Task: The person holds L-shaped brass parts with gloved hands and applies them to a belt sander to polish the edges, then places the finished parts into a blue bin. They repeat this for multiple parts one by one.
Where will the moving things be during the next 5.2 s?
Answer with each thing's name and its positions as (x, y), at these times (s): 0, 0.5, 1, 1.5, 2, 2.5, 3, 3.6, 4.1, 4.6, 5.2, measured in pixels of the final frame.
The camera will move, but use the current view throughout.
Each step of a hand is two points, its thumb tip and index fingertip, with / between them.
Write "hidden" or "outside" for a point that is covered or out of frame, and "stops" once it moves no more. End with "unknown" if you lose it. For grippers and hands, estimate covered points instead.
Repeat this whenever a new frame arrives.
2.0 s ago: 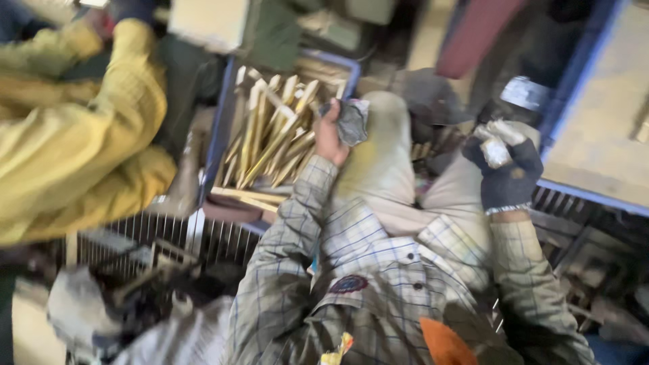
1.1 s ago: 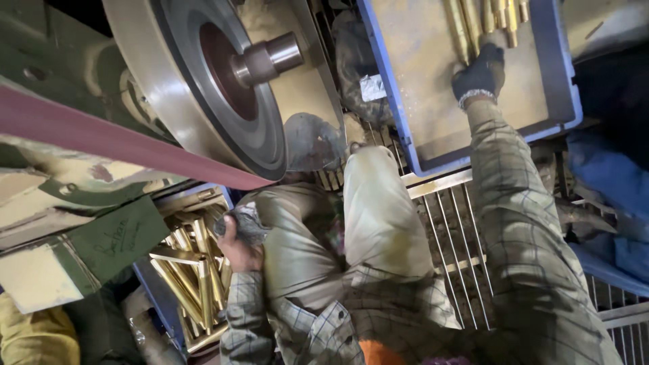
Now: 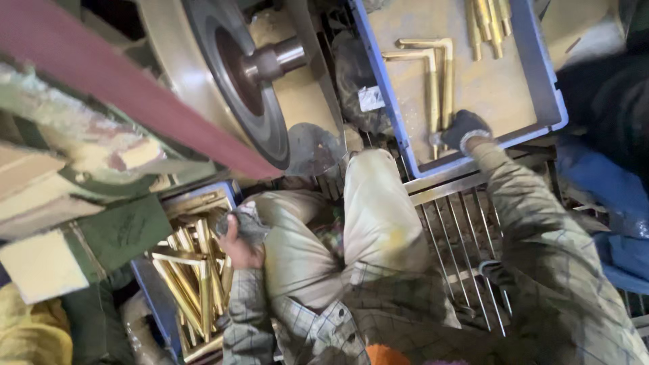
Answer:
grey rag: (247, 225) (248, 226) (247, 227) (251, 222) (253, 227) (250, 224) (251, 224) (244, 225) (246, 223) (247, 223) (293, 212)
L-shaped brass part: (504, 14) (504, 14) (504, 14) (504, 14) (504, 14) (504, 14) (504, 14) (504, 14) (504, 14) outside (452, 84)
L-shaped brass part: (433, 99) (436, 114) stops
L-shaped brass part: (473, 27) (473, 27) (465, 11) (462, 15) (453, 86) (461, 92) stops
L-shaped brass part: (483, 18) (483, 18) (475, 3) (474, 2) (469, 70) (477, 82) (476, 87) stops
L-shaped brass part: (494, 27) (494, 27) (478, 36) (462, 45) (448, 53) (462, 70) (462, 68) (434, 90) stops
left hand: (231, 216)/(235, 208) (230, 216)/(236, 209) (228, 215)/(233, 207) (231, 214)/(237, 206) (235, 219)/(240, 212) (232, 216)/(238, 209) (233, 217)/(239, 210) (224, 219)/(231, 210) (224, 216)/(235, 206) (225, 218)/(235, 206) (270, 212)/(281, 196)
right hand: (437, 139)/(457, 127) (461, 26)/outside (453, 21)/outside (452, 19)/outside (448, 110)/(460, 109) (445, 116)/(484, 102) (457, 109)/(479, 110) (461, 80)/(466, 90) (500, 2)/outside outside (483, 148)/(484, 148)

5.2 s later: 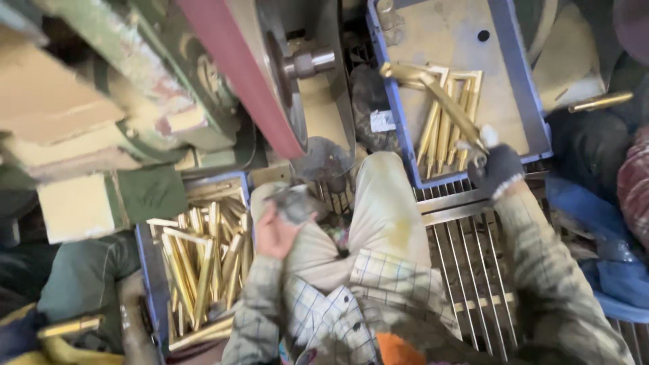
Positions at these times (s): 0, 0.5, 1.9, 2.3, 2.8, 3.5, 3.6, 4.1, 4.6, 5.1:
grey rag: (293, 206) (292, 215) (302, 185) (301, 180) (307, 171) (300, 188) (301, 184) (306, 174) (303, 170) (313, 184)
L-shaped brass part: (446, 106) (399, 222) (380, 190) (376, 189) (381, 185) (391, 169) (389, 167) (383, 164) (388, 152) (378, 148)
left hand: (271, 203)/(283, 190) (316, 217)/(301, 206) (309, 189)/(309, 175) (307, 178)/(313, 175) (311, 168)/(315, 174) (310, 199)/(305, 180) (310, 189)/(307, 173) (311, 170)/(317, 176) stops
right hand: (473, 160)/(474, 162) (457, 283)/(452, 251) (330, 222)/(332, 206) (339, 199)/(331, 195) (337, 196)/(333, 195) (336, 203)/(336, 186) (337, 201)/(338, 181) (344, 185)/(343, 179) (343, 185)/(344, 174) (348, 187)/(356, 177)

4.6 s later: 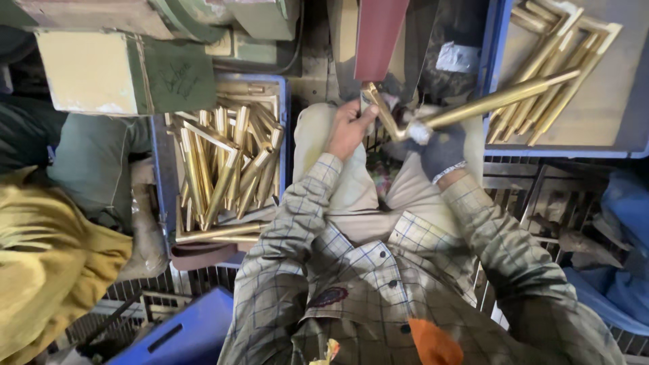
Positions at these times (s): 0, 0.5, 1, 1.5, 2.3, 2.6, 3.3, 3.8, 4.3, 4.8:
grey rag: (366, 103) (368, 123) (375, 130) (386, 122) (381, 161) (370, 169) (378, 118) (359, 113) (355, 111) (368, 111)
L-shaped brass part: (467, 111) (451, 102) (449, 84) (461, 58) (506, 202) (511, 221) (458, 71) (419, 56) (420, 57) (435, 59)
left hand: (377, 107)/(378, 111) (373, 105)/(376, 112) (375, 112)/(379, 118) (383, 107)/(388, 110) (383, 171)/(392, 158) (378, 183)/(387, 170) (371, 107)/(375, 105) (349, 98)/(353, 94) (351, 98)/(354, 94) (365, 95)/(367, 92)
right hand: (410, 135)/(416, 122) (408, 138)/(420, 129) (426, 109)/(418, 107) (430, 93)/(430, 79) (429, 199)/(449, 175) (437, 215)/(452, 192) (416, 123)/(429, 95) (391, 106)/(402, 86) (388, 105)/(399, 92) (409, 111)/(409, 92)

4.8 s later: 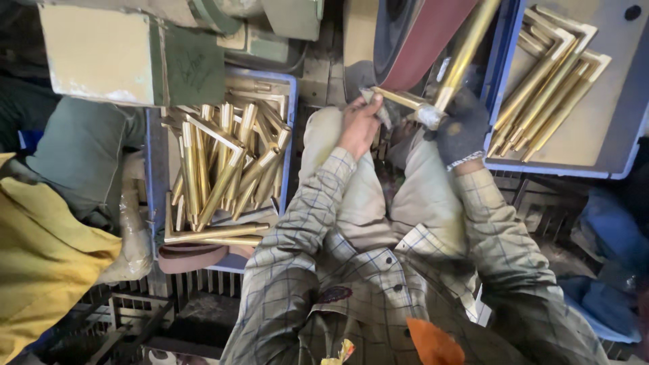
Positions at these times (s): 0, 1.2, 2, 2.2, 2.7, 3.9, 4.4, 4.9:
grey rag: (381, 109) (382, 109) (403, 159) (400, 185) (373, 157) (386, 17) (402, 15) (406, 7)
L-shaped brass part: (458, 63) (466, 67) (539, 189) (526, 255) (549, 164) outside outside outside
left hand: (380, 94)/(381, 90) (381, 93)/(386, 93) (397, 145)/(408, 139) (392, 181)/(407, 169) (374, 178)/(370, 134) (394, 2)/outside (410, 1)/outside outside
right hand: (434, 111)/(435, 93) (416, 109)/(428, 100) (471, 206)/(485, 189) (480, 223)/(495, 202) (478, 189)/(499, 164) (549, 3)/outside outside outside

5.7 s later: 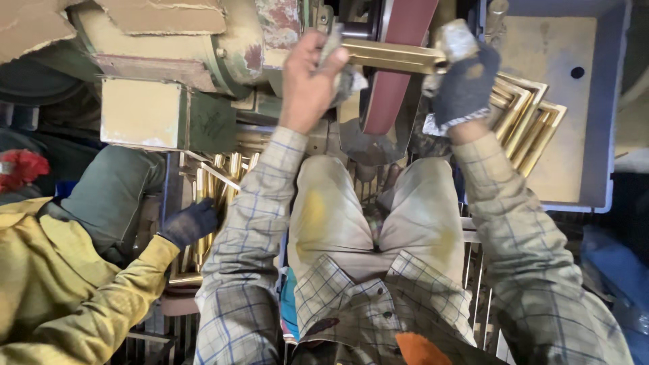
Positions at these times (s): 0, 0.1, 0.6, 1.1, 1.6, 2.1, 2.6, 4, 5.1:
grey rag: (341, 69) (334, 69) (333, 68) (360, 161) (379, 179) (350, 200) (330, 164) (317, 49) (307, 47)
L-shaped brass part: (421, 59) (411, 58) (409, 61) (481, 115) (494, 193) (378, 180) (348, 133) (336, 39) (324, 47)
left hand: (342, 51)/(334, 48) (337, 48)/(331, 47) (334, 51)/(327, 57) (363, 167)/(360, 143) (389, 205)/(365, 146) (377, 221)/(372, 193) (362, 177)/(353, 135) (338, 32)/(337, 29) (327, 26)/(328, 30)
right hand: (467, 55)/(466, 45) (452, 57)/(454, 44) (455, 36)/(445, 42) (465, 147)/(469, 131) (449, 208)/(456, 169) (437, 244)/(416, 174) (450, 174)/(422, 162) (425, 61)/(443, 54) (417, 56)/(438, 63)

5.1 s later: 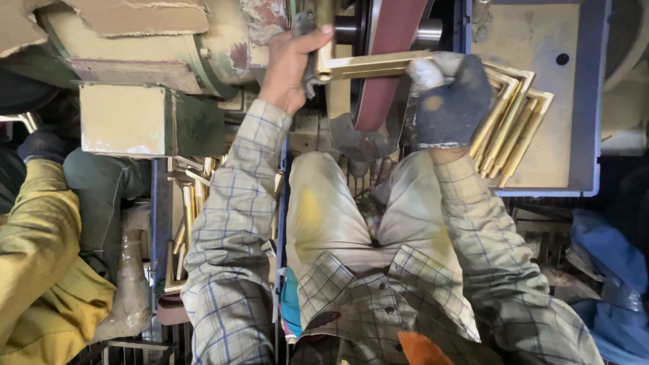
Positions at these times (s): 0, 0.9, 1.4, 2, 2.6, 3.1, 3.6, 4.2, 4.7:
grey rag: (307, 51) (323, 68) (303, 122) (362, 252) (337, 218) (364, 198) (358, 173) (349, 143) (339, 136)
L-shaped brass part: (324, 51) (340, 44) (323, 102) (411, 273) (435, 238) (375, 252) (342, 232) (322, 158) (319, 144)
left hand: (327, 29)/(328, 33) (343, 18)/(347, 22) (325, 109)/(325, 103) (382, 253)/(377, 231) (355, 237)/(359, 215) (382, 214)/(374, 197) (357, 163)/(363, 162) (355, 143)/(357, 136) (351, 139)/(352, 133)
right hand: (418, 60)/(440, 66) (430, 45)/(454, 59) (419, 154)/(439, 144) (392, 262)/(422, 229) (445, 247)/(419, 228) (387, 260)/(376, 238) (384, 226)/(373, 210) (350, 153)/(341, 146) (337, 142)/(334, 131)

